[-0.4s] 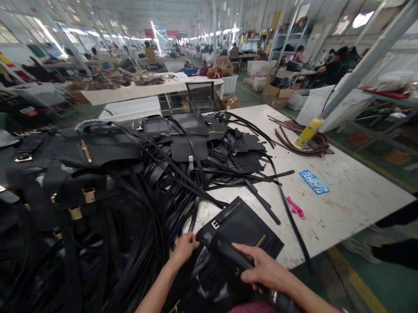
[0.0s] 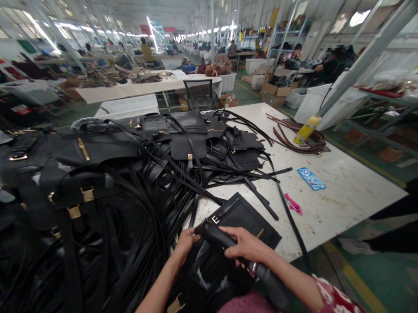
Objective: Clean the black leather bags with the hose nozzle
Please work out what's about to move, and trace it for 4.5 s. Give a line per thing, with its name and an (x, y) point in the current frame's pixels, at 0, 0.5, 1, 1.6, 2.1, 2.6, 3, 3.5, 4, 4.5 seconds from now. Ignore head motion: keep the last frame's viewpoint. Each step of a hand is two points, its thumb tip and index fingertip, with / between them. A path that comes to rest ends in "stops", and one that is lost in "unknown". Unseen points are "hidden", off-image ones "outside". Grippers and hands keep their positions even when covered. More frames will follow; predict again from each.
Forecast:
black hose nozzle: (222, 239) (265, 272) (244, 254) (231, 241) (281, 286) (293, 240) (308, 249) (276, 270) (258, 255) (243, 246)
black leather bag: (223, 252) (220, 241) (223, 241) (223, 236) (226, 242) (221, 227) (217, 215) (219, 226) (218, 225) (215, 228)
left hand: (202, 238)/(204, 234) (199, 229)/(200, 226) (204, 228)/(204, 225) (208, 231)/(207, 229) (212, 237)/(209, 236) unknown
right hand: (225, 252)/(214, 227) (282, 302)/(256, 265) (254, 277)/(238, 245) (240, 262)/(229, 234) outside/(274, 278) (303, 267)/(298, 237) (316, 276)/(315, 249) (299, 309)/(274, 264) (266, 277)/(252, 243) (252, 266)/(239, 238)

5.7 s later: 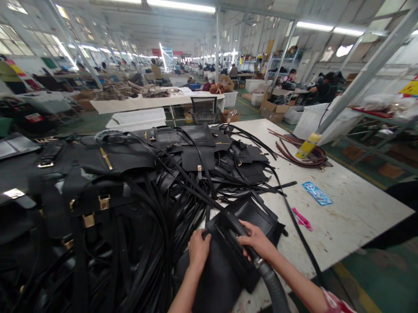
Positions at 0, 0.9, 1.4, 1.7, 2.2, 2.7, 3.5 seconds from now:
black hose nozzle: (238, 229) (290, 242) (285, 229) (301, 229) (289, 237) (284, 220) (264, 213)
black leather bag: (229, 252) (234, 246) (233, 246) (231, 245) (229, 245) (233, 246) (241, 239)
left hand: (207, 236)/(205, 231) (214, 230)/(208, 231) (213, 233)/(207, 232) (215, 230)/(209, 217) (267, 261)/(274, 247) (275, 274)/(281, 264) (243, 217)/(245, 206)
right hand: (239, 239)/(235, 222) (293, 249)/(290, 234) (290, 239)/(286, 226) (306, 240)/(301, 225) (301, 255)/(289, 234) (287, 233)/(285, 219) (265, 221)/(261, 208)

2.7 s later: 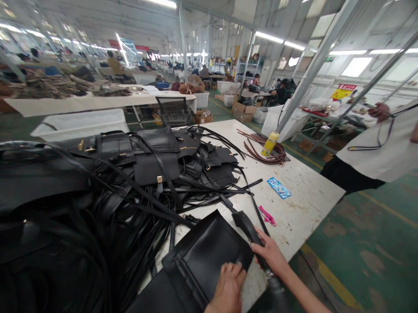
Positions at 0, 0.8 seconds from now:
black hose nozzle: (248, 229) (229, 224)
black leather bag: (199, 270) (209, 258)
left hand: (243, 291)/(248, 276) (211, 230)/(213, 217)
right hand: (251, 244)/(250, 226) (230, 234)/(227, 219)

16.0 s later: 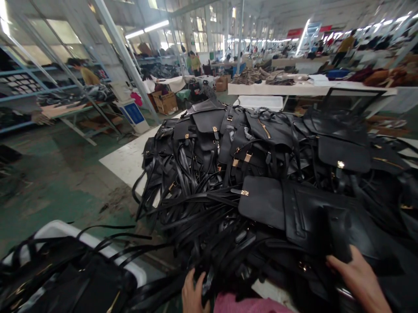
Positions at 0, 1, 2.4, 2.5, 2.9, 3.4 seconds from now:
black hose nozzle: (340, 237) (374, 245) hidden hidden hidden outside
black leather bag: hidden outside hidden hidden (368, 236) (329, 224)
left hand: (201, 291)/(201, 271) outside unknown
right hand: (328, 253)/(336, 251) (367, 269)/(365, 258) unknown

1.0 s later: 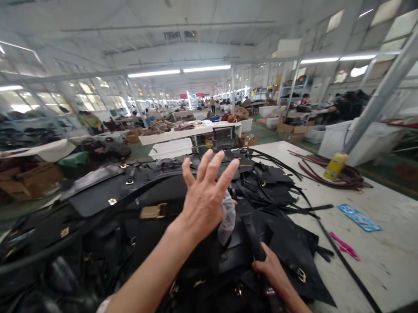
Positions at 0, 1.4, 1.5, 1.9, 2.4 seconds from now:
black hose nozzle: (253, 239) hidden hidden hidden (274, 276)
black leather bag: (212, 235) hidden hidden (243, 239) (233, 242)

